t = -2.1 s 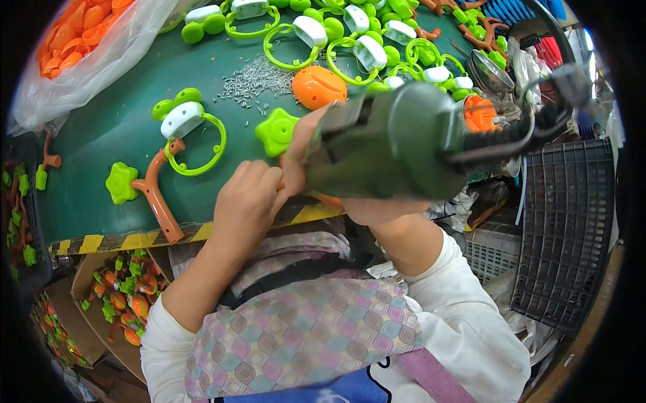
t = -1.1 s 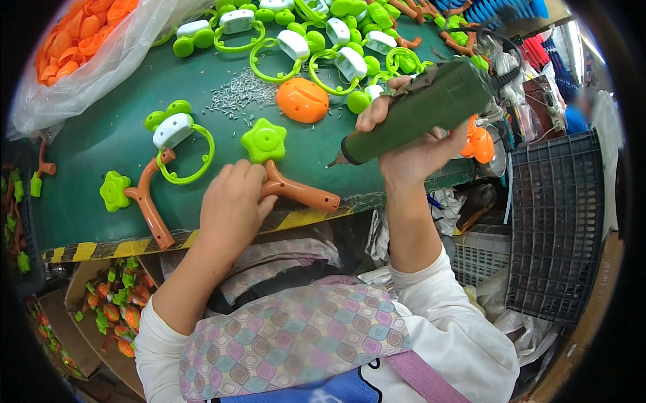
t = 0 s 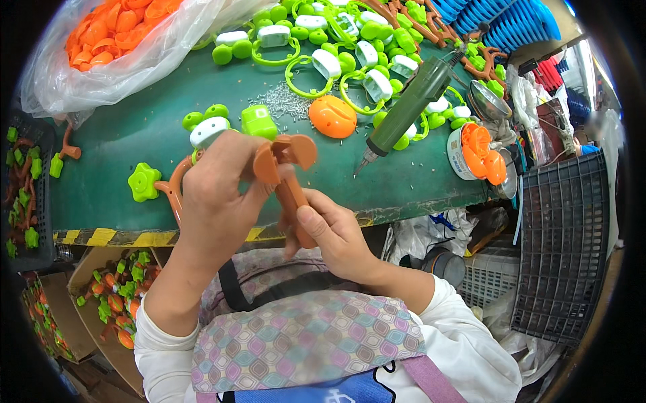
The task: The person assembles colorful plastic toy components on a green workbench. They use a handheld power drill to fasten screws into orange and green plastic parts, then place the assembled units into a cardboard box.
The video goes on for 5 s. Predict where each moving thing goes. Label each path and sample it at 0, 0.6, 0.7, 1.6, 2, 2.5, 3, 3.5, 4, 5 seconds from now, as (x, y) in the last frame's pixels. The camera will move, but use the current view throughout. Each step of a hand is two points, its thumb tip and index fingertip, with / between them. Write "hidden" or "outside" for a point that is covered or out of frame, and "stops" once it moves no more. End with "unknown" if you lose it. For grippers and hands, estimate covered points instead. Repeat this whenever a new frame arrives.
dark green electric screwdriver: (408, 108) (408, 108) (408, 108) (408, 108) (394, 97) (424, 126) (411, 140) (398, 149) (340, 153) (339, 140)
brown branch arm with green star: (287, 188) (283, 200) (279, 194) (305, 193) (301, 197) (306, 196) (306, 195) (305, 195) (306, 196) (310, 201)
left hand: (278, 171)/(267, 150) (277, 179)/(277, 152) (271, 169)/(263, 154) (285, 208)/(285, 187) (281, 208)/(284, 184) (309, 203)/(303, 182) (299, 193)/(304, 182) (301, 199)/(301, 179) (292, 204)/(293, 194) (295, 203)/(290, 189)
right hand: (304, 208)/(279, 196) (286, 231)/(271, 201) (290, 242)/(276, 191) (330, 197)/(345, 172) (436, 79)/(379, 75) (509, 124)/(412, 65) (507, 154)/(396, 86) (511, 200)/(374, 100) (426, 234)/(342, 150) (413, 147)/(305, 120)

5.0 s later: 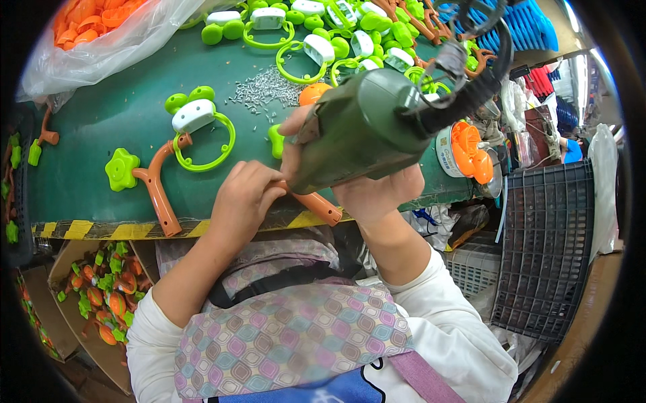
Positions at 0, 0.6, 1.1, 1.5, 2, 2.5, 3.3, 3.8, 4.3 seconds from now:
dark green electric screwdriver: (358, 131) (358, 144) (367, 155) (377, 136) (383, 136) (427, 104) (464, 145) (430, 120) (403, 91)
brown branch arm with green star: (297, 191) (286, 188) (295, 194) (296, 187) (298, 186) (306, 187) (293, 188) (301, 156) (296, 166)
left hand: (280, 193)/(276, 179) (266, 198)/(259, 183) (268, 201)/(266, 183) (268, 198)/(268, 179) (267, 194)/(271, 172) (285, 184)/(275, 177) (265, 196)/(263, 191) (300, 149)/(272, 129) (282, 186)/(265, 153)
right hand: (420, 144)/(303, 106) (305, 205)/(275, 145) (321, 219)/(285, 158) (327, 175)/(308, 114) (373, 160)/(325, 115) (475, 78)/(411, 62) (507, 140)/(448, 82) (423, 103)/(399, 101) (366, 147)/(385, 105)

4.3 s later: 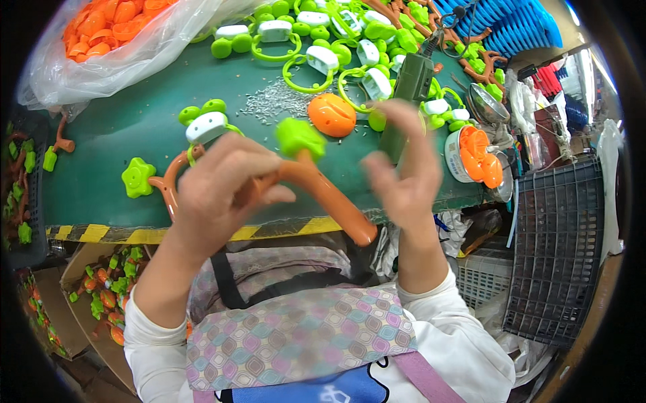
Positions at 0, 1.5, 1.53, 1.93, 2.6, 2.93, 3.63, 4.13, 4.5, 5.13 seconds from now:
brown branch arm with green star: (305, 175) (274, 158) (274, 158) (274, 158) (274, 158) (274, 158) (274, 158) (274, 158) (274, 158) (264, 191)
brown branch arm with green star: (167, 183) (167, 183) (167, 183) (167, 183) (167, 183) (167, 183) (167, 183) (167, 183) (167, 183) (137, 181)
green ring with white face: (208, 131) (212, 149) (210, 148) (214, 153) (223, 168) (213, 151) (202, 145) (203, 144) (195, 165) (201, 173)
orange dome shell: hidden hidden hidden hidden outside outside (237, 184) (210, 168) (199, 185) (201, 184)
left hand: (291, 194)/(274, 164) (218, 198)/(218, 188) (217, 198)/(218, 189) (219, 208)/(220, 197) (222, 218)/(225, 209) (226, 203)/(224, 181) (228, 218)/(226, 175) (206, 205)/(204, 189) (191, 199)/(204, 175) (185, 189)/(186, 159)
right hand: (371, 156)/(388, 114) (244, 136)/(243, 117) (237, 125)/(237, 106) (176, 22)/(180, 16) outside (190, 10)/outside (275, 213)/(259, 199) (237, 200)/(231, 189) (236, 205)/(217, 184) (159, 177)/(161, 162)

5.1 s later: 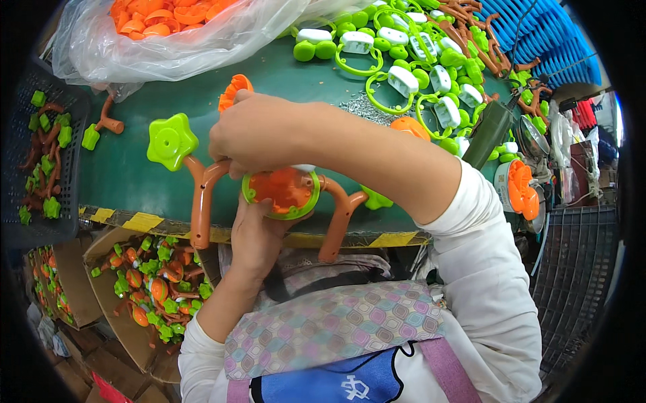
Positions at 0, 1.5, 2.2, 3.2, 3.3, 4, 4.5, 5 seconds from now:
brown branch arm with green star: (344, 205) (346, 246) (336, 239) (331, 243) (331, 242) (330, 244) (329, 244) (333, 240)
brown branch arm with green star: (205, 177) (222, 174) (246, 143) (255, 139) (256, 138) (253, 140) (255, 137) (274, 129)
green ring with white face: (283, 179) (297, 155) (319, 174) (314, 175) (313, 174) (315, 171) (322, 170) (328, 170)
orange dome shell with screw holes: (410, 130) (288, 188) (297, 184) (297, 189) (297, 187) (295, 188) (294, 191) (308, 180)
left hand: (266, 194)/(263, 162) (272, 204)/(279, 167) (292, 179)/(292, 156) (297, 184)/(286, 162) (297, 181)/(286, 161) (299, 181)/(288, 163) (301, 177)/(290, 161) (317, 170)/(304, 155)
right hand: (235, 177)/(237, 162) (299, 228)/(275, 164) (329, 197)/(287, 156) (361, 171)/(358, 165) (360, 168)/(358, 164) (319, 213)/(324, 199) (324, 205)/(285, 171) (495, 137)/(503, 127)

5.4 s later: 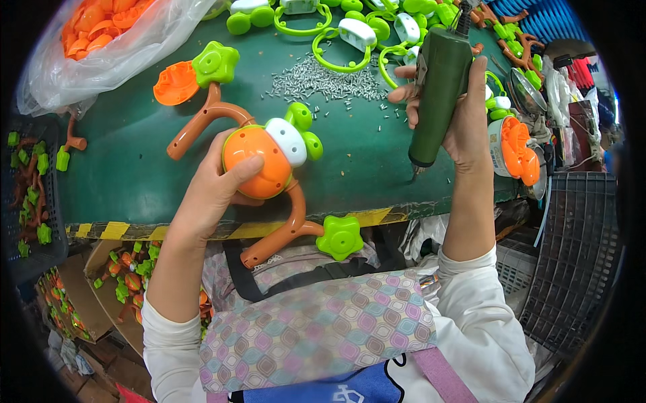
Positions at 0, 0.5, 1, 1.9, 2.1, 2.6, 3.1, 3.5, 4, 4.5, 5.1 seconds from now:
dark green electric screwdriver: (438, 96) (457, 103) (419, 79) (453, 120) (425, 90) (434, 105) (429, 119) (428, 119) (414, 163) (380, 166) (371, 171)
brown branch arm with green star: (296, 227) (296, 225) (290, 223) (288, 223) (289, 218) (285, 219) stops
brown branch arm with green star: (213, 108) (210, 110) (204, 113) (204, 108) (207, 103) (201, 108) (202, 108) (202, 107) (201, 110) (205, 107) (193, 114)
green ring with white face: (281, 147) (278, 147) (270, 145) (272, 142) (273, 139) (269, 138) (270, 139) (270, 138) (269, 140) (269, 132) (262, 133)
left hand: (261, 152)/(253, 134) (256, 153)/(250, 134) (248, 151)/(245, 134) (250, 163)/(228, 127) (252, 165)/(239, 137) (274, 179)/(271, 152) (273, 176)/(270, 163) (273, 174)/(263, 154) (257, 182)/(266, 160) (257, 180)/(267, 162) (253, 169)/(251, 155)
right hand: (486, 56)/(404, 64) (524, 105)/(441, 51) (401, 110)/(381, 70) (427, 136)/(393, 58) (380, 103)/(375, 53) (536, 151)/(413, 16) (519, 195)/(383, 28) (503, 218)/(358, 35) (392, 286)/(303, 97) (296, 247)/(256, 160) (276, 246)/(253, 130)

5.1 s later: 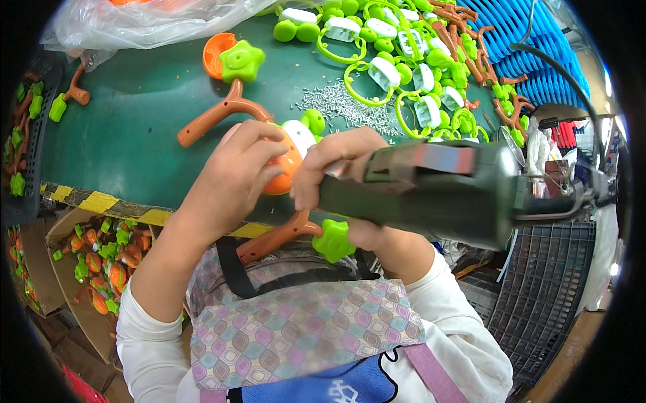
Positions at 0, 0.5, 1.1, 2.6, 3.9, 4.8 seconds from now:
dark green electric screwdriver: (419, 191) (454, 184) (441, 174) (469, 175) (418, 101) (415, 111)
left hand: (278, 172)/(283, 158) (280, 175)/(284, 165) (281, 176)/(288, 167) (271, 195)/(274, 166) (282, 186)/(285, 146) (290, 191)/(272, 128)
right hand: (362, 235)/(315, 137) (477, 252)/(412, 121) (422, 229)/(360, 127) (490, 259)/(432, 121) (374, 112)/(343, 66) (381, 119)/(348, 72)

